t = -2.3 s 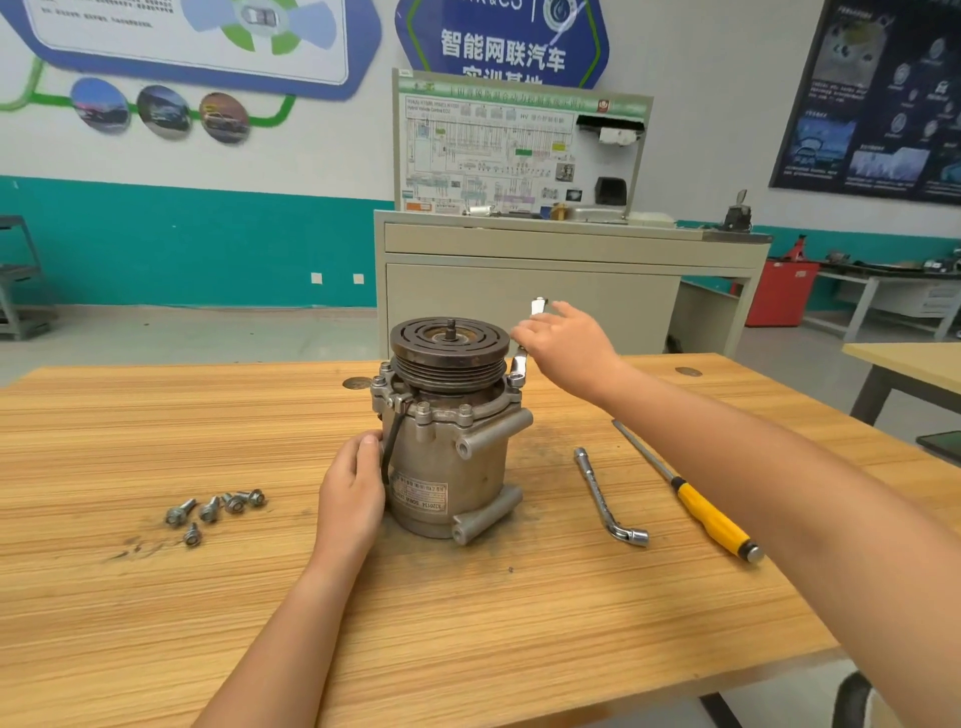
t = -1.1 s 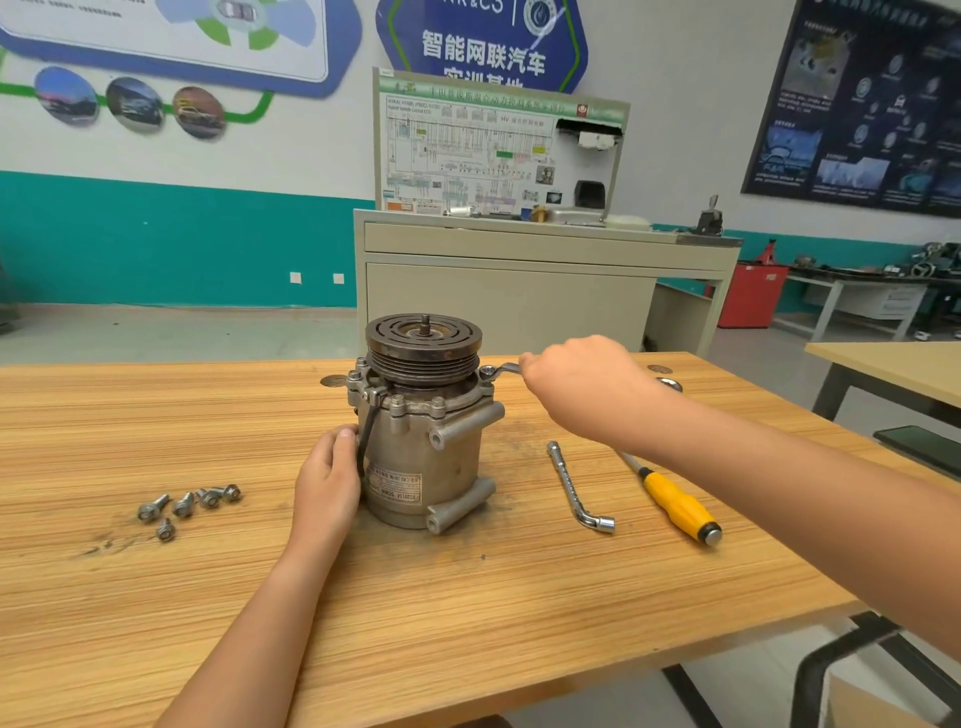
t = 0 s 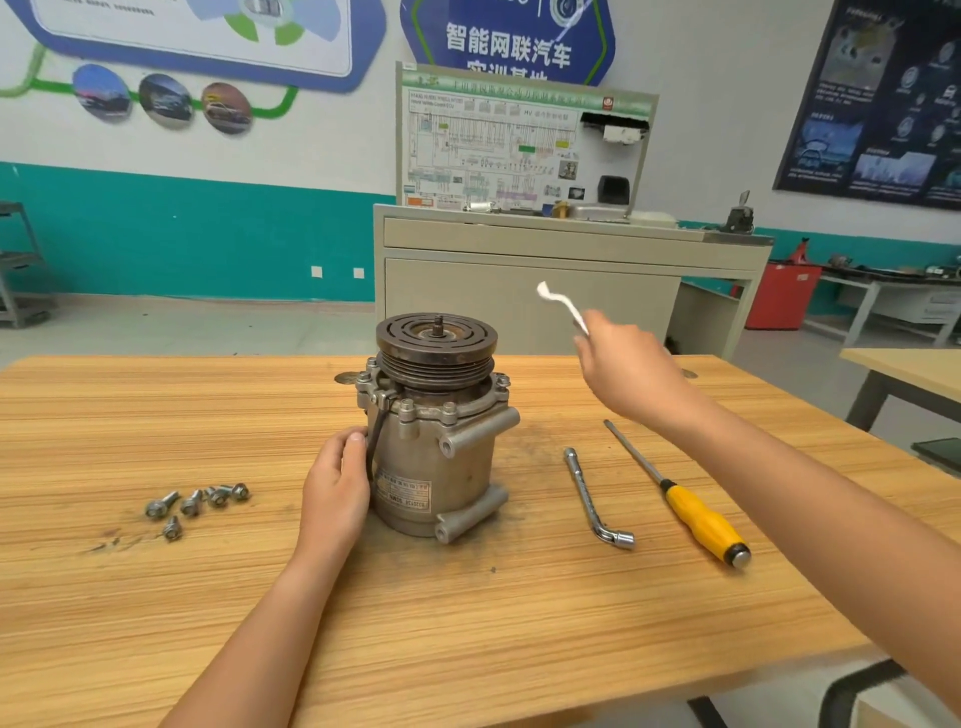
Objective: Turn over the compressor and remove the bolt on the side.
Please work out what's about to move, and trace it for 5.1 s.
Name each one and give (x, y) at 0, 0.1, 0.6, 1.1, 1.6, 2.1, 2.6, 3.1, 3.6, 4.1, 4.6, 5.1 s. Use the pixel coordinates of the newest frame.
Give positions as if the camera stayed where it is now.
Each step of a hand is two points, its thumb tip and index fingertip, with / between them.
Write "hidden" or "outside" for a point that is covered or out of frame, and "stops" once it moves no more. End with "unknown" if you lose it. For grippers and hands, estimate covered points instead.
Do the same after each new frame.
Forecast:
silver offset ring wrench: (590, 333) (602, 385) (559, 416) (590, 395) (594, 362) (566, 310) (588, 394) (575, 341) (587, 308) (585, 397) (522, 343) (586, 390)
right hand: (577, 329)/(577, 325) (583, 374)/(575, 373) (550, 394)/(525, 390) (576, 384)/(558, 388) (583, 358)/(571, 362) (544, 301)/(536, 280) (571, 386)/(539, 368) (576, 341)/(551, 338) (569, 314)/(569, 295) (576, 393)/(537, 339) (535, 342)/(511, 341) (565, 381)/(549, 367)

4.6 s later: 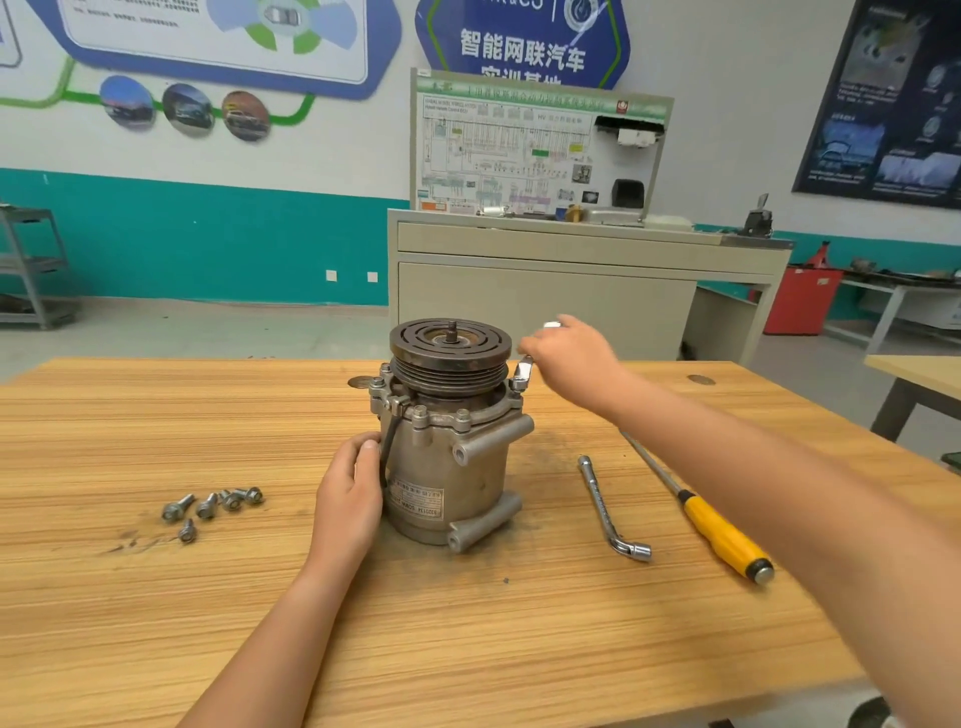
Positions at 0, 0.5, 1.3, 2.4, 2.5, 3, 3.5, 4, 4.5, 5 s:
silver offset ring wrench: (536, 348) (602, 397) (605, 409) (598, 393) (600, 390) (589, 361) (598, 303) (609, 408) (601, 360) (602, 306)
right hand: (550, 347)/(525, 346) (580, 387)/(564, 373) (597, 401)/(536, 346) (590, 396)/(561, 384) (591, 391)/(561, 381) (587, 356)/(579, 370) (574, 302)/(571, 295) (606, 401)/(568, 355) (591, 351)/(575, 357) (578, 301)/(574, 285)

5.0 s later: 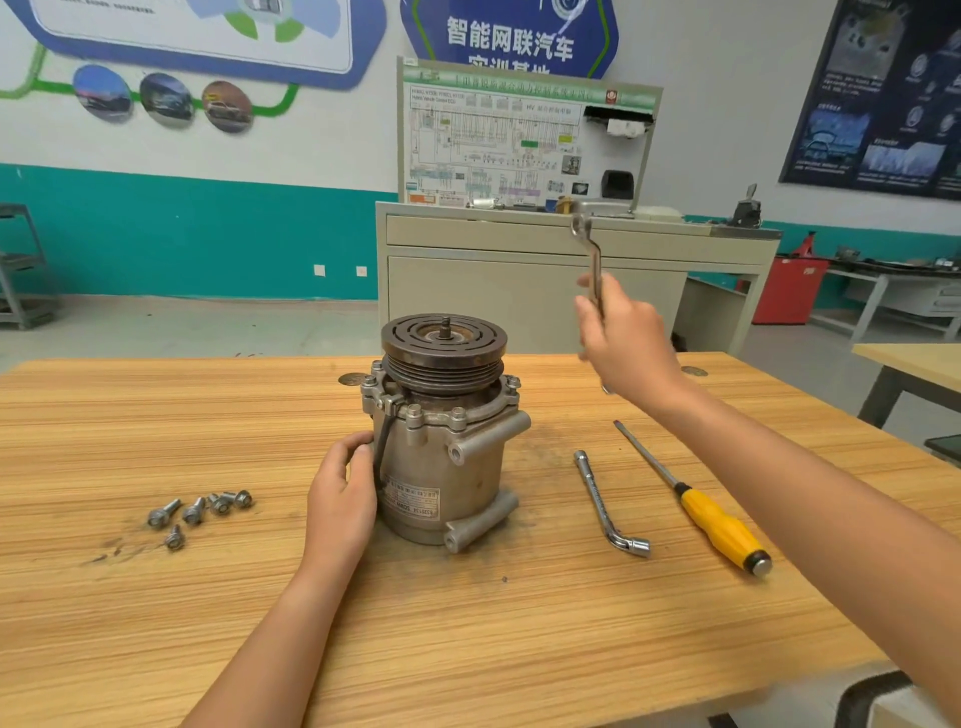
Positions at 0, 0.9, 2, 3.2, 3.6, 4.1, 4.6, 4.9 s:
silver offset ring wrench: (598, 300) (609, 386) (610, 403) (596, 374) (584, 366) (602, 369) (558, 337) (605, 381)
right hand: (574, 295)/(568, 279) (594, 377)/(567, 365) (596, 394)/(565, 378) (575, 375)/(577, 380) (570, 368)/(578, 376) (590, 363)/(570, 362) (538, 326)/(527, 312) (587, 373)/(568, 354)

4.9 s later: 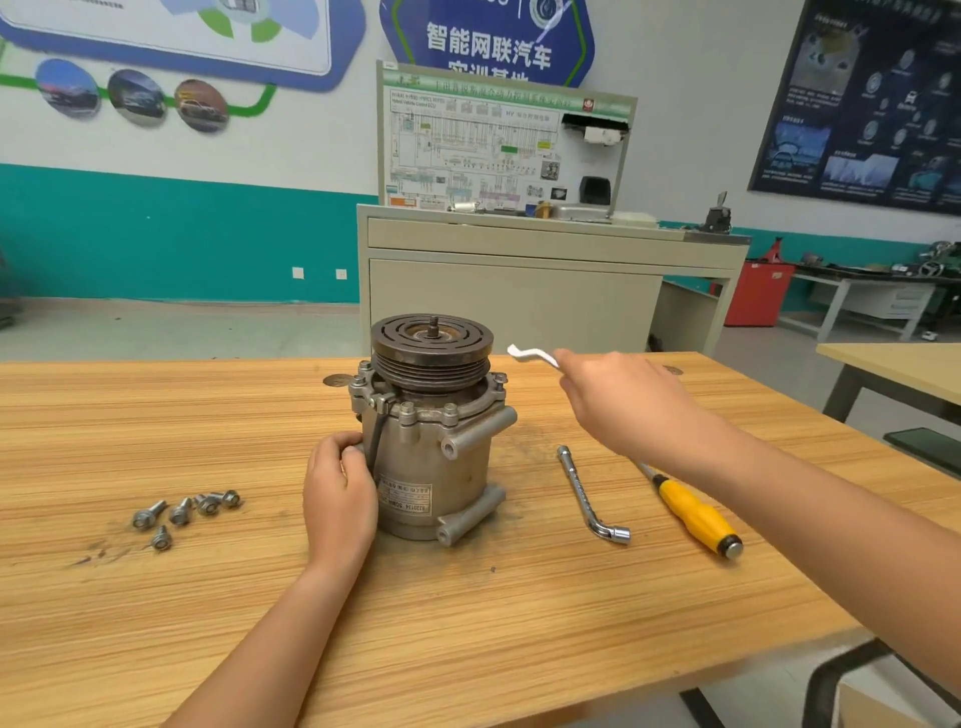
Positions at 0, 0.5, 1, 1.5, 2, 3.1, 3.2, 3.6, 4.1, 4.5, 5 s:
silver offset ring wrench: (586, 377) (581, 390) (589, 388) (511, 342) (586, 388) (553, 327) (564, 350) (588, 396) (566, 354) (537, 334) (584, 395)
right hand: (569, 368)/(551, 351) (552, 388)/(503, 349) (568, 383)/(529, 361) (523, 338)/(506, 339) (594, 384)/(557, 364) (547, 333)/(540, 320) (559, 347)/(550, 337) (573, 387)/(531, 334) (565, 348)/(554, 355) (526, 322)/(502, 293) (574, 391)/(542, 365)

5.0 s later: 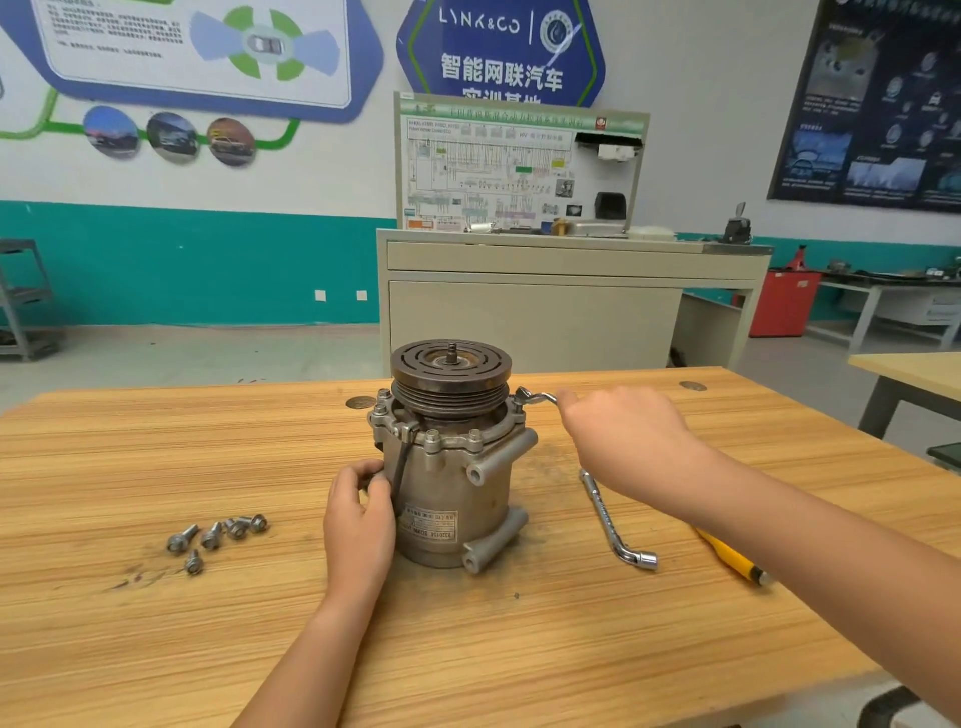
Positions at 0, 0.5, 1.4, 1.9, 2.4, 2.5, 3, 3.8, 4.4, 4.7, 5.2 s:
silver offset ring wrench: (605, 417) (620, 435) (620, 388) (565, 372) (571, 456) (573, 458) (576, 460) (603, 418) (586, 366) (528, 352) (609, 421)
left hand: (377, 474)/(387, 460) (377, 475)/(385, 459) (377, 474)/(387, 458) (351, 446)/(347, 422) (525, 401)/(535, 390) (528, 393)/(534, 390) (536, 356)/(529, 362) (375, 465)/(360, 431) (380, 461)/(371, 427) (385, 458)/(375, 427) (379, 463)/(373, 433)
right hand: (595, 414)/(562, 388) (585, 431)/(602, 444) (584, 387)/(565, 369) (560, 357)/(550, 343) (549, 442)/(535, 454) (550, 450)/(535, 464) (555, 455)/(538, 467) (563, 404)/(571, 409) (584, 364)/(570, 363) (533, 348)/(519, 342) (601, 419)/(566, 386)

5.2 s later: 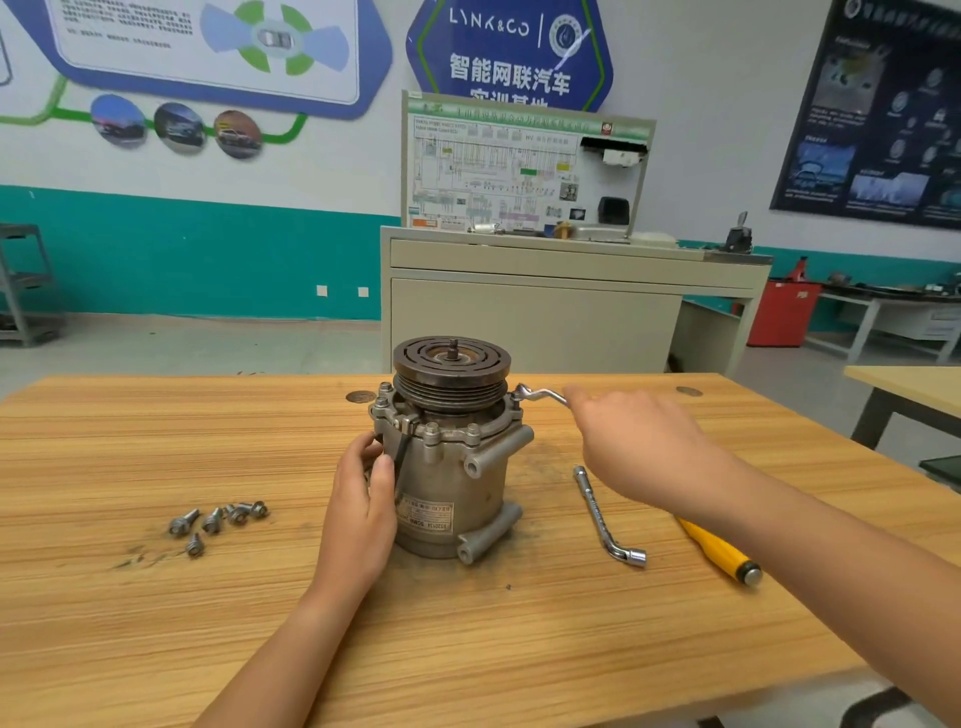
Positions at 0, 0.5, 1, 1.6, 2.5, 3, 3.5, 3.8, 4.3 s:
silver offset ring wrench: (604, 419) (613, 409) (606, 395) (525, 350) (575, 462) (585, 459) (575, 463) (559, 465) (559, 462)
short steel bolt: (518, 395) (518, 395) (517, 395) (517, 390) (527, 377) (151, 525) (169, 548) (175, 548) (186, 547)
left hand: (378, 454)/(374, 424) (381, 454)/(371, 422) (378, 455)/(371, 423) (369, 452)/(352, 417) (528, 375)/(530, 377) (151, 537)/(149, 522) (180, 547)/(164, 527) (269, 455)/(242, 410) (368, 384)/(381, 381)
right hand: (596, 417)/(563, 385) (596, 408)/(568, 389) (580, 390)/(550, 364) (535, 354)/(515, 347) (553, 459)/(539, 463) (565, 457)/(544, 462) (560, 461)/(539, 463) (552, 466)/(531, 454) (553, 465)/(529, 459)

